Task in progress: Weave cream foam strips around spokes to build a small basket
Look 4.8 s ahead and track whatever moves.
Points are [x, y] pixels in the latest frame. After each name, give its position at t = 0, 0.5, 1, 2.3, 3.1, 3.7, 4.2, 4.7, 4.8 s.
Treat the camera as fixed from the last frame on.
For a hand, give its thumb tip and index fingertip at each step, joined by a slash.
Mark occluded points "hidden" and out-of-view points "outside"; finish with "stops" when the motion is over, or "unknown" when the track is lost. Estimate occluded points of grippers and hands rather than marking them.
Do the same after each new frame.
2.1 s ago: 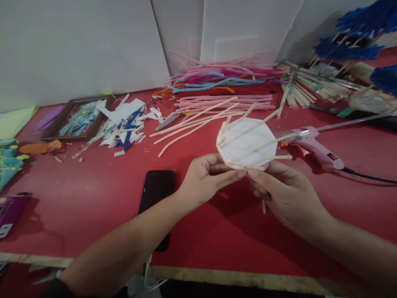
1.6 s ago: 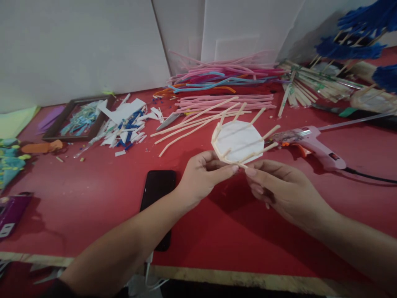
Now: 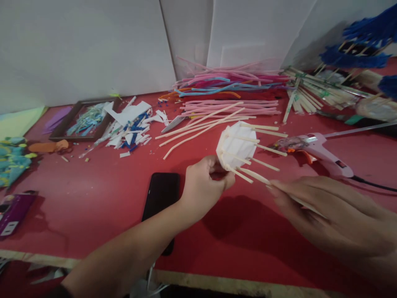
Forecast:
white octagonal basket base with wooden spokes: [238, 147] [240, 150] [244, 150] [245, 152] [247, 149] [245, 149] [249, 149] stops
cream foam strip: [261, 178] [248, 179] [253, 186] [249, 178] [249, 175] [250, 175] [254, 176] stops
left hand: [234, 177]/[231, 167] [254, 183]/[239, 168] [243, 181]/[240, 174] [248, 182]/[238, 174] [252, 182]/[239, 172] [253, 180]/[238, 168] [247, 180]/[240, 168] [254, 186]/[248, 165] [254, 182]/[248, 165]
right hand: [275, 199]/[257, 187] [258, 187]/[248, 194] [244, 187]/[240, 193] [250, 176]/[255, 191] [259, 175]/[255, 178] [254, 176]/[252, 176] [255, 178]/[251, 185] [254, 179]/[259, 188] [252, 179]/[255, 187]

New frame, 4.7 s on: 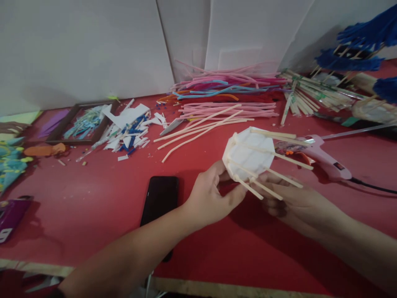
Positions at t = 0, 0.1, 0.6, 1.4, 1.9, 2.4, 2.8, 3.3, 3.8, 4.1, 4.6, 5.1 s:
white octagonal basket base with wooden spokes: [249, 154] [248, 153] [260, 148] [253, 155] [242, 151] [245, 152] [242, 152] [255, 152] [260, 158] [253, 156] [244, 153] [240, 159]
cream foam strip: [254, 180] [255, 178] [255, 179] [255, 180] [257, 171] [257, 173] [254, 174] [251, 179] [252, 184] [253, 184] [251, 176] [252, 177]
left hand: [253, 190]/[247, 168] [254, 186]/[248, 168] [253, 182]/[256, 173] [250, 182]/[251, 180] [246, 172]/[241, 167] [247, 174]/[240, 166] [245, 176]/[238, 166] [253, 183]/[242, 176] [255, 191]/[245, 186] [251, 186]/[244, 184] [251, 179]/[242, 167] [263, 186]/[251, 169]
right hand: [254, 183]/[259, 192] [252, 184]/[255, 190] [258, 181]/[264, 192] [255, 179]/[265, 192] [266, 174]/[261, 175] [266, 173]/[264, 172] [266, 174]/[260, 175] [249, 184]/[253, 194] [252, 189]/[265, 196] [252, 181]/[263, 192] [251, 178]/[250, 180] [260, 178]/[247, 184]

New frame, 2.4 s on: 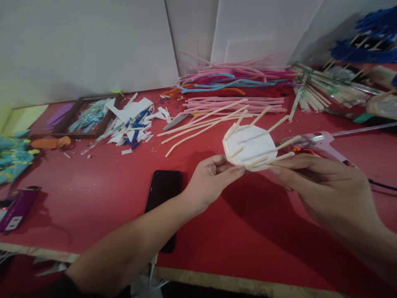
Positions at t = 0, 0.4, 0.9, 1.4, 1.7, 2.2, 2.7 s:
white octagonal basket base with wooden spokes: [250, 147] [248, 147] [261, 146] [266, 153] [259, 151] [249, 148] [245, 154]
cream foam strip: [262, 168] [259, 170] [256, 174] [256, 179] [257, 179] [256, 171] [256, 173]
left hand: [253, 169]/[245, 161] [250, 171]/[242, 161] [258, 179]/[247, 171] [260, 187]/[250, 181] [255, 181]/[249, 180] [255, 174]/[247, 163] [269, 181]/[255, 164]
right hand: [271, 169]/[269, 168] [271, 170]/[265, 171] [254, 179]/[257, 190] [258, 184]/[269, 192] [258, 176]/[267, 188] [255, 173]/[255, 175] [266, 173]/[252, 179]

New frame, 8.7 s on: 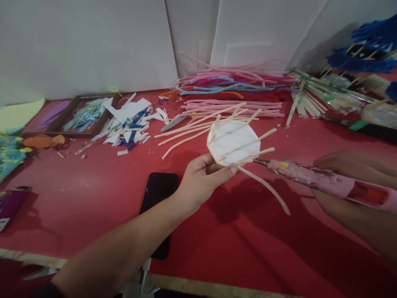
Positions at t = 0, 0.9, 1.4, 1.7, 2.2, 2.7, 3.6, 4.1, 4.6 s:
white octagonal basket base with wooden spokes: [234, 142] [227, 142] [229, 142] [242, 147] [245, 154] [250, 160] [253, 156] [248, 156] [249, 151]
pink hot glue gun: [332, 183] [347, 142] [315, 147] [319, 151] stops
cream foam strip: [267, 185] [264, 179] [266, 182] [261, 184] [264, 179] [264, 181] [269, 177] [259, 183] [255, 180]
left hand: [242, 167]/[233, 160] [237, 164]/[227, 158] [239, 166]/[229, 159] [251, 177]/[239, 164] [261, 186]/[248, 168] [260, 191]/[252, 176] [263, 190]/[253, 168] [271, 193]/[257, 178] [264, 186]/[249, 168]
right hand: [311, 179]/[311, 180] [321, 160]/[329, 168] [323, 157]/[323, 156] [265, 190]/[260, 189] [281, 179]/[273, 186] [273, 181]/[272, 186] [268, 179]/[274, 180] [255, 183]/[264, 189] [252, 176]/[260, 182]

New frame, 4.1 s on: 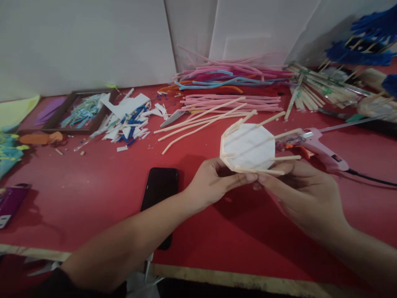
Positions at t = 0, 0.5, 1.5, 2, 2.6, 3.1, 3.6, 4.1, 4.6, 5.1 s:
white octagonal basket base with wooden spokes: [248, 148] [249, 144] [234, 142] [236, 142] [242, 144] [241, 148] [239, 147] [249, 141] [251, 144] [247, 146]
cream foam strip: [258, 175] [255, 172] [254, 165] [261, 168] [260, 171] [256, 177] [247, 170] [252, 170] [249, 171] [253, 171]
left hand: [271, 183]/[256, 170] [264, 177]/[249, 161] [249, 162]/[234, 158] [241, 166]/[229, 165] [234, 173]/[231, 166] [241, 172]/[237, 166] [248, 167]/[238, 164] [246, 173]/[243, 162] [250, 179]/[244, 169] [258, 175]/[243, 166]
right hand: [255, 174]/[263, 181] [251, 168]/[259, 174] [263, 165]/[260, 167] [274, 166]/[267, 180] [280, 176]/[273, 178] [263, 183]/[255, 196] [253, 174]/[250, 178] [254, 175]/[255, 182] [256, 178]/[262, 186] [265, 171]/[256, 175]

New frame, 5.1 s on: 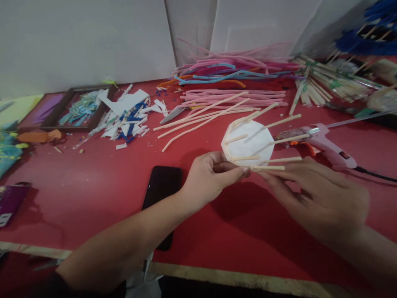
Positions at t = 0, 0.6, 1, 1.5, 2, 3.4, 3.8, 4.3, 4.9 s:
white octagonal basket base with wooden spokes: [248, 143] [247, 148] [250, 149] [252, 150] [267, 140] [247, 140] [251, 142] [251, 147] [255, 142]
left hand: [260, 174]/[244, 164] [257, 173]/[244, 165] [256, 168]/[242, 165] [256, 168]/[242, 168] [265, 179]/[239, 168] [253, 162]/[236, 160] [260, 165]/[247, 159] [261, 166]/[248, 162] [259, 163]/[247, 164]
right hand: [267, 170]/[258, 174] [268, 174]/[248, 174] [263, 177]/[250, 175] [271, 176]/[250, 175] [249, 180]/[260, 185] [260, 164]/[267, 165] [260, 166]/[263, 163] [270, 163]/[262, 166] [268, 169]/[264, 164]

